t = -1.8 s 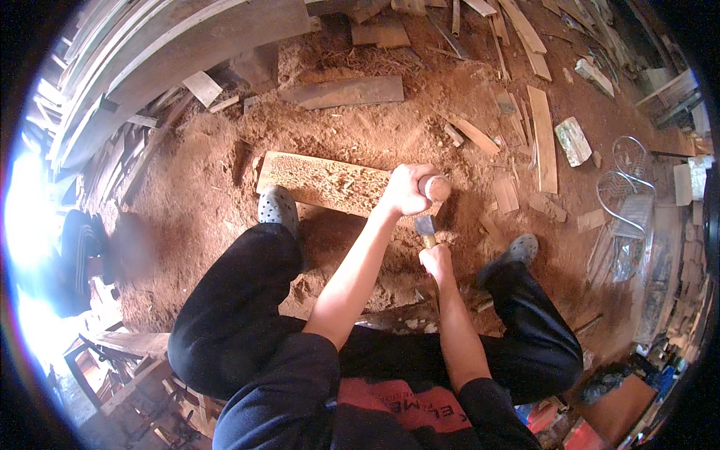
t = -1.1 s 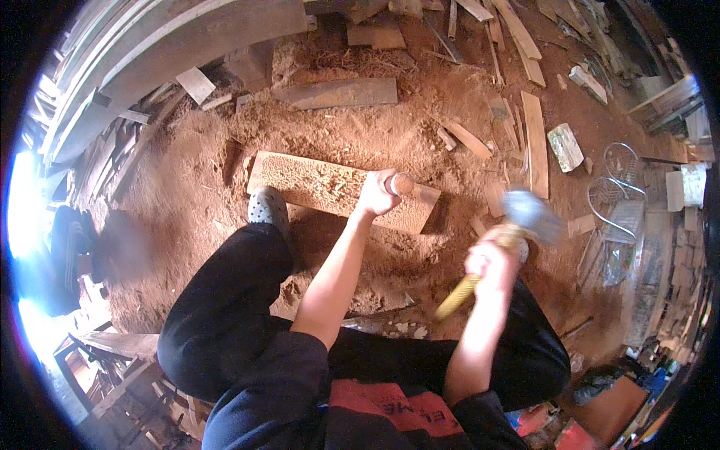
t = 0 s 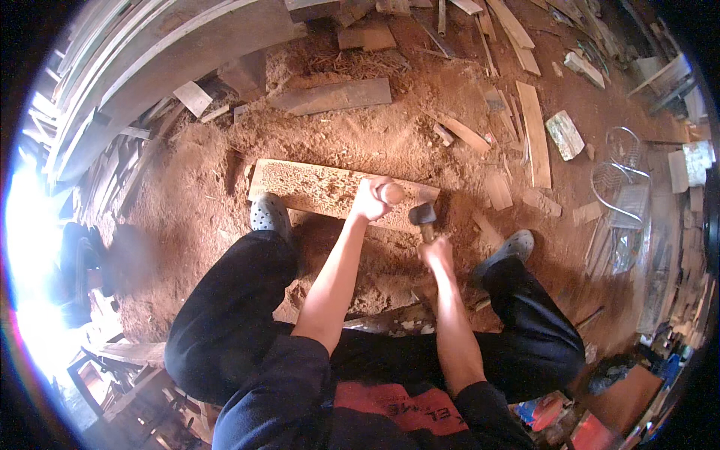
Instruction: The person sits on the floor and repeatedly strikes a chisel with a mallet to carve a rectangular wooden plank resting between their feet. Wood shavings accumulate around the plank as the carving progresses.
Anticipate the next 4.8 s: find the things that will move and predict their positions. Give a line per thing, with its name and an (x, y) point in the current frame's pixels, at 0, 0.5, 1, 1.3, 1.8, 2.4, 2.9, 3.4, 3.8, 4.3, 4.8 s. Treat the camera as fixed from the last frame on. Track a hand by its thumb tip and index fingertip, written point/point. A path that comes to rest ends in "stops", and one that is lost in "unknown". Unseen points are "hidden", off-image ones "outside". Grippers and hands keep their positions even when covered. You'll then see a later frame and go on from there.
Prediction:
wooden-handled chisel: (378, 195) (396, 195) (416, 204) (414, 210) (415, 211) (405, 218) (390, 201) (405, 191) (404, 206) (410, 217) (415, 218)
metal-headed mallet with wooden handle: (430, 237) (427, 248) (426, 247) (447, 242) (489, 266) (466, 250) (439, 252) (437, 254) (466, 240) (467, 237) (463, 250)
left hand: (390, 197)/(391, 186) (408, 206)/(412, 192) (427, 214)/(428, 199) (430, 223)/(431, 210) (426, 222)/(430, 207) (416, 225)/(419, 210) (403, 213)/(401, 207) (419, 200)/(419, 195) (415, 217)/(415, 208) (421, 229)/(425, 219) (428, 232)/(432, 217)
right hand: (426, 246)/(429, 250) (422, 252)/(429, 254) (419, 252)/(424, 255) (437, 249)/(441, 252) (465, 257)/(467, 258) (450, 247)/(452, 252) (428, 262)/(432, 269) (428, 265)/(430, 269) (448, 249)/(454, 248) (452, 249)/(456, 249) (446, 249)/(450, 250)

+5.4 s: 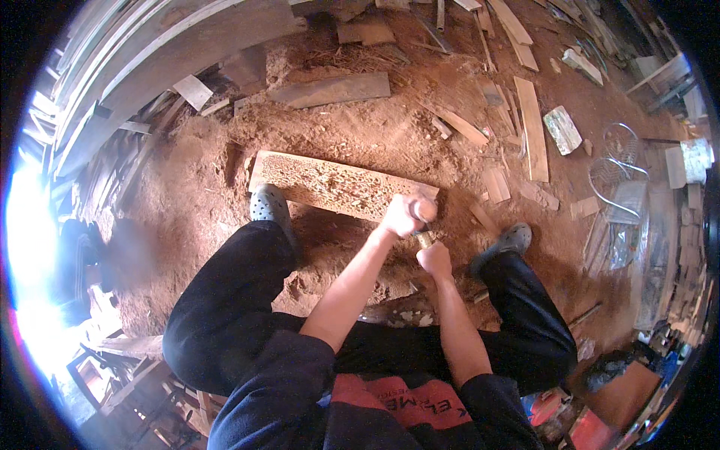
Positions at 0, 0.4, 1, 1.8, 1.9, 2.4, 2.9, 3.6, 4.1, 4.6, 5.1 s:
wooden-handled chisel: (412, 210) (388, 191) (318, 155) (385, 191) (386, 192) (382, 189) (262, 169) (380, 199) (384, 198) (378, 197) (333, 174)
metal-headed mallet with wooden handle: (428, 245) (426, 245) (425, 244) (526, 258) (510, 255) (479, 234) (427, 235) (427, 238) (499, 251) (464, 240) (430, 233)
left hand: (420, 219)/(423, 209) (398, 208)/(397, 202) (339, 158)/(334, 150) (398, 196)/(402, 184) (398, 198)/(403, 185) (393, 194)/(396, 186) (274, 174)/(266, 159) (389, 206)/(396, 194) (395, 204)/(398, 194) (389, 201)/(392, 194) (348, 180)/(347, 174)
right hand: (425, 253)/(430, 252) (424, 252)/(426, 257) (421, 248)/(425, 250) (525, 240)/(528, 246) (514, 239)/(516, 245) (463, 217)/(472, 220) (423, 244)/(424, 250) (421, 248)/(421, 250) (495, 233)/(501, 238) (451, 223)/(454, 224) (426, 238)/(433, 239)

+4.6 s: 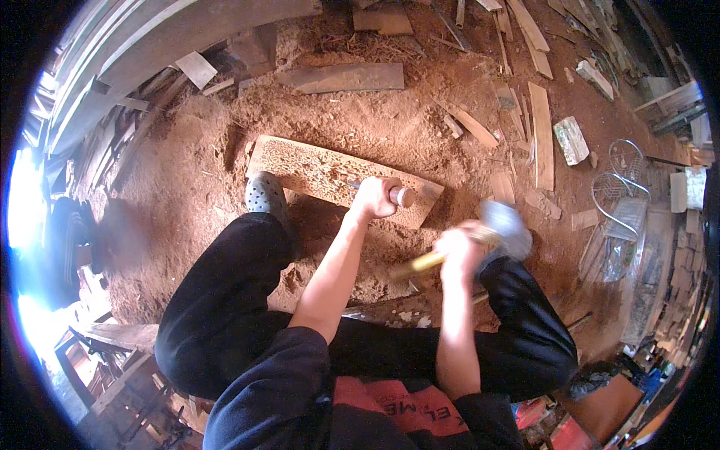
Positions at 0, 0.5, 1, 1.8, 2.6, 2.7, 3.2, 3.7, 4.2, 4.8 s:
wooden-handled chisel: (382, 193) (338, 167) (377, 180) (376, 176) (337, 165) (275, 164) (383, 183) stops
metal-headed mallet with wooden handle: (470, 244) (431, 233) (426, 236) (427, 212) (431, 224) (424, 235) (422, 234) (535, 250) (494, 221) (434, 222)
left hand: (394, 198)/(397, 191) (353, 174)/(352, 168) (390, 186)/(395, 174) (391, 181)/(394, 171) (343, 171)/(346, 166) (283, 162)/(282, 160) (397, 192)/(402, 178) (399, 191)/(406, 177) (395, 190)/(399, 177) (397, 191)/(401, 181)
right hand: (458, 226)/(460, 227) (428, 238)/(434, 239) (423, 243)/(428, 245) (419, 237)/(421, 235) (426, 234)/(429, 238) (421, 241)/(424, 244) (416, 244)/(419, 250) (528, 238)/(536, 238) (479, 221)/(482, 220) (431, 229)/(434, 234)

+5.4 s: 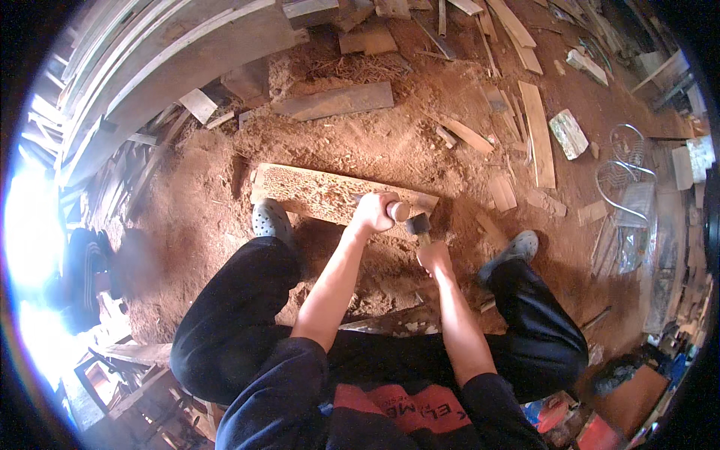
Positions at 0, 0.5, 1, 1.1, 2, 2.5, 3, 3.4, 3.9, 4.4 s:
wooden-handled chisel: (381, 207) (437, 223) (382, 211) (385, 208) (381, 203) (352, 192) (359, 197) (318, 181) (386, 214) (392, 216)
metal-headed mallet with wooden handle: (426, 245) (436, 258) (428, 240) (438, 243) (483, 238) (434, 245) (432, 245) (432, 245) (438, 246) (505, 271)
left hand: (394, 214)/(397, 204) (448, 237)/(452, 224) (397, 219)/(398, 208) (402, 217)/(399, 206) (393, 205)/(396, 194) (372, 203)/(367, 191) (368, 201)/(367, 196) (341, 187)/(333, 178) (398, 227)/(404, 214) (402, 227)/(406, 217)
right hand: (419, 254)/(425, 258) (421, 230)/(424, 227) (423, 253)/(425, 258) (429, 252)/(432, 255) (465, 222)/(475, 220) (433, 250)/(438, 251) (431, 251)/(435, 255) (426, 253)/(430, 255) (430, 256)/(432, 261) (494, 254)/(500, 254)

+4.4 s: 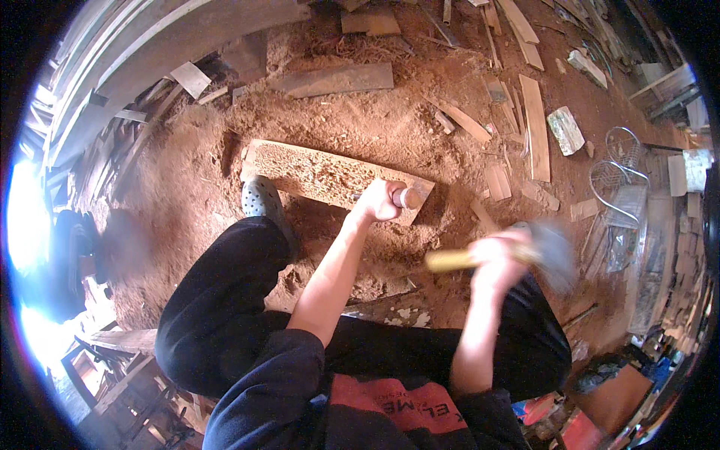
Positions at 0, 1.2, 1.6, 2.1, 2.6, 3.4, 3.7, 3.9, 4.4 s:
wooden-handled chisel: (388, 197) (340, 176) (364, 183) (349, 184) (367, 197) (355, 196) (353, 194) (303, 176) (339, 174)
metal-headed mallet with wooden handle: (506, 255) (420, 230) (417, 230) (420, 232) (510, 238) (411, 223) (425, 219) (423, 225) (414, 226)
left hand: (398, 208)/(403, 198) (363, 187)/(354, 181) (372, 192)/(373, 183) (364, 197)/(366, 183) (378, 207)/(385, 195) (371, 206)/(376, 193) (366, 203)/(366, 189) (323, 177)/(319, 175) (352, 181)/(351, 166)
right hand: (496, 238)/(501, 238) (416, 235)/(421, 239) (414, 237)/(419, 237) (414, 234)/(419, 240) (496, 232)/(505, 228) (397, 227)/(407, 227) (416, 229)/(425, 230) (422, 235)/(427, 234) (408, 237)/(410, 246)

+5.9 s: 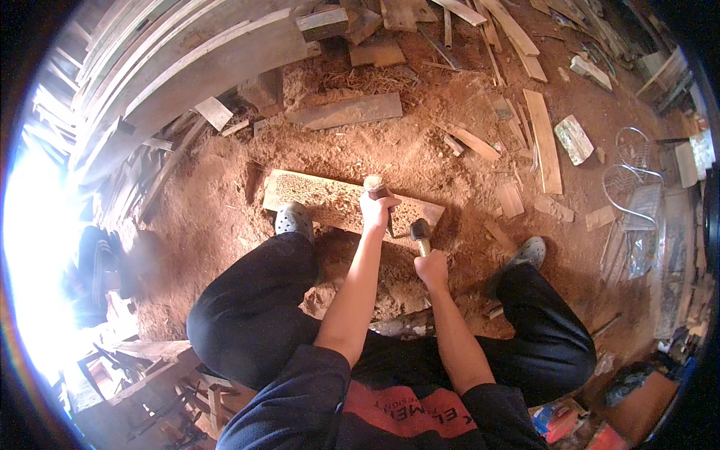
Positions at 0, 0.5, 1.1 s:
wooden-handled chisel: (379, 200) (389, 201) (397, 217)
left hand: (398, 199)/(391, 197) (408, 206)/(401, 202) (407, 227)/(416, 216)

